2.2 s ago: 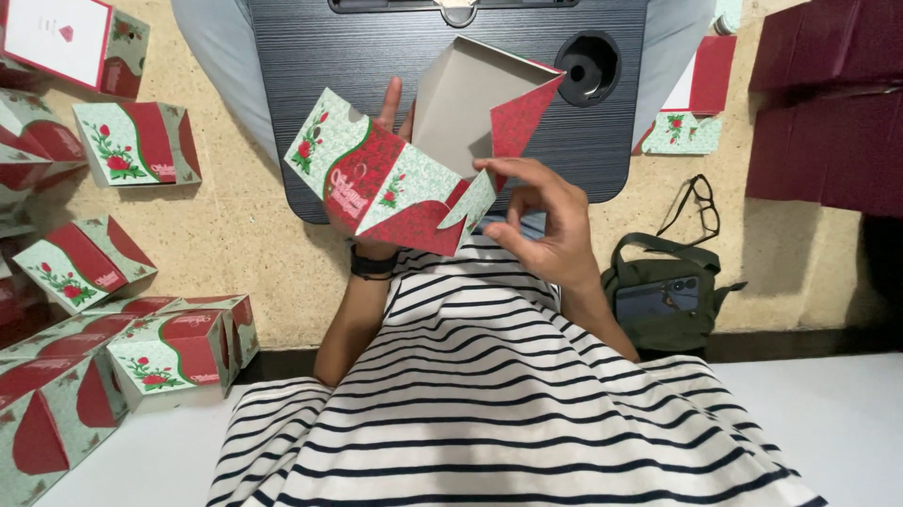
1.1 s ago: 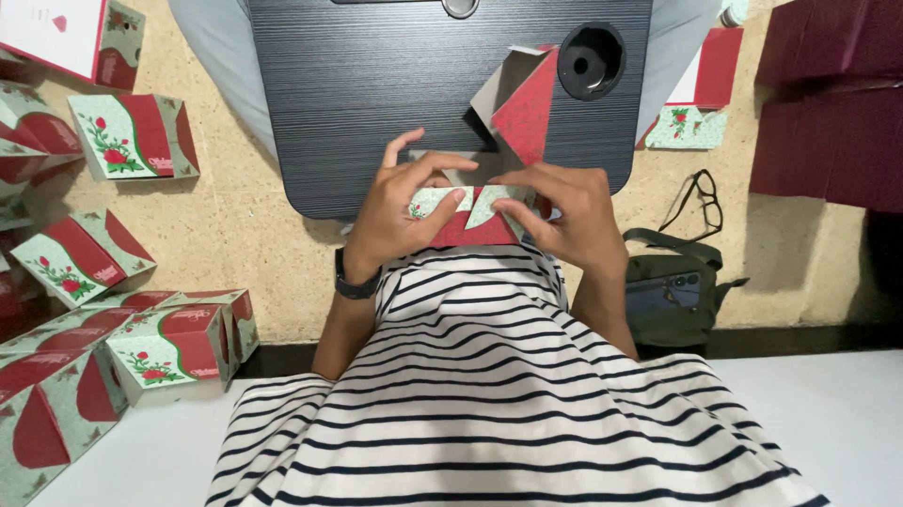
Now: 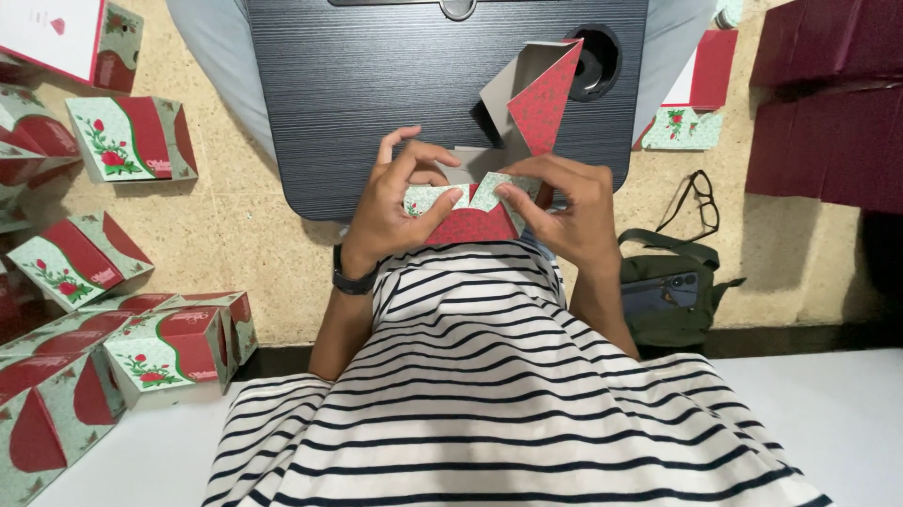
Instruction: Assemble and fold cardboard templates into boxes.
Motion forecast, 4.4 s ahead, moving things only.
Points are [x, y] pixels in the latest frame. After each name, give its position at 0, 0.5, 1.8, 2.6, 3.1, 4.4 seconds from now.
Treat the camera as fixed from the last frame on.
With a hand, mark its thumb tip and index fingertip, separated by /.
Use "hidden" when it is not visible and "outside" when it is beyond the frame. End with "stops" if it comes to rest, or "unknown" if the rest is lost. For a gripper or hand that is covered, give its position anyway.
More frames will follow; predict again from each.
right hand: [497, 183]/[502, 177] [485, 190]/[474, 188] [487, 197]/[481, 192] [496, 193]/[492, 186] [497, 192]/[489, 186] [493, 194]/[485, 188]

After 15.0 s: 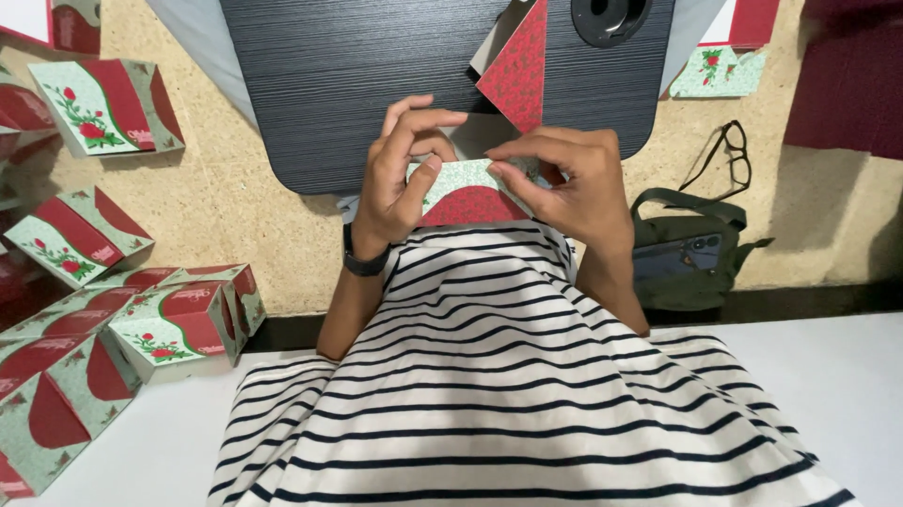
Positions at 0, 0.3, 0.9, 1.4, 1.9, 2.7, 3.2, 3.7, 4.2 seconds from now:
left hand: [439, 157]/[462, 118] [431, 154]/[454, 121] [441, 156]/[430, 119] stops

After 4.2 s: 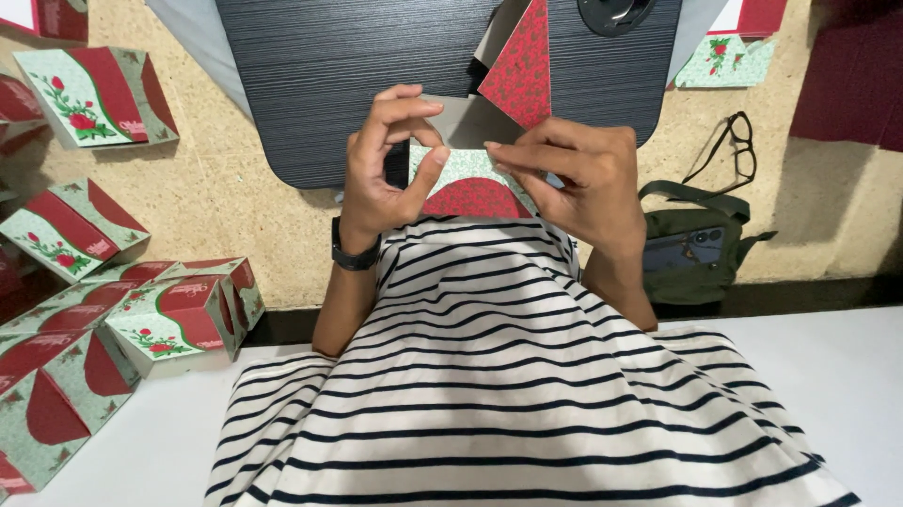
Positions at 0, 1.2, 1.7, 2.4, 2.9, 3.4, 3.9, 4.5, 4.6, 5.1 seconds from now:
red and pale green rose-print cardboard box: [480, 135] [479, 139] [460, 151] [463, 127] [475, 64] [451, 47] stops
left hand: [447, 148]/[435, 110] [453, 160]/[450, 122] [338, 91]/[381, 67] [399, 143]/[418, 74] [420, 85]/[374, 4] [363, 118]/[350, 19] [418, 100]/[422, 71] [415, 127]/[417, 125] [412, 129]/[413, 126] [386, 122]/[368, 37]
right hand: [493, 160]/[487, 149] [494, 159]/[488, 150] [513, 193]/[508, 195] [541, 158]/[533, 163] [537, 97]/[529, 98] [574, 18]/outside [517, 77]/[510, 20] [511, 108]/[507, 81] [510, 108]/[507, 85] [552, 80]/[589, 3]

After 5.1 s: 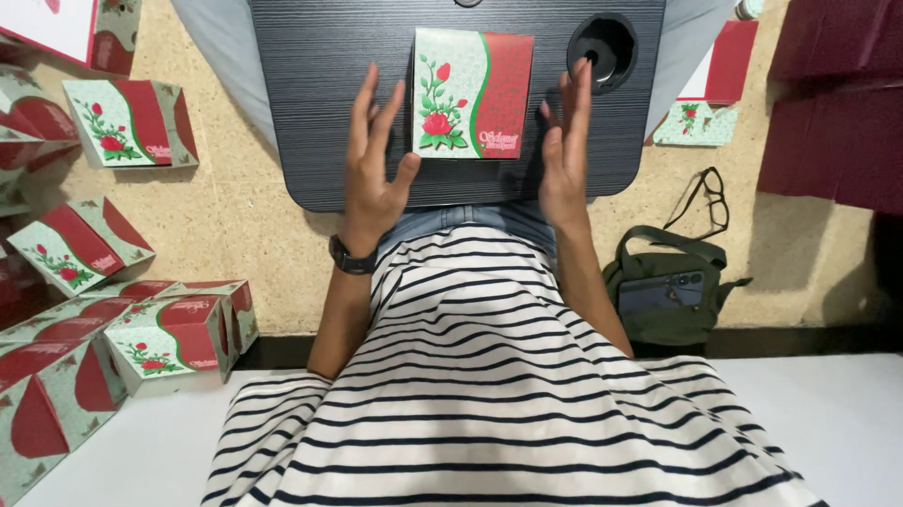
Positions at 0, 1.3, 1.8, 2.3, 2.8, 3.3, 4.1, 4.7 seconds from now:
red and pale green rose-print cardboard box: [471, 94] [187, 211] [180, 234] [158, 253] [165, 257] stops
left hand: [413, 155]/[402, 86] [230, 228]/[124, 188] [234, 232]/[168, 192] [208, 238]/[154, 217] [197, 145]/[125, 128] [388, 80]/[350, 41] outside outside
right hand: [556, 129]/[587, 70] [503, 129]/[484, 115] [498, 127]/[484, 112] [492, 123]/[479, 106] [636, 94]/[631, 87] [712, 125]/[718, 150] [705, 97]/[711, 131] [693, 92]/[702, 132]

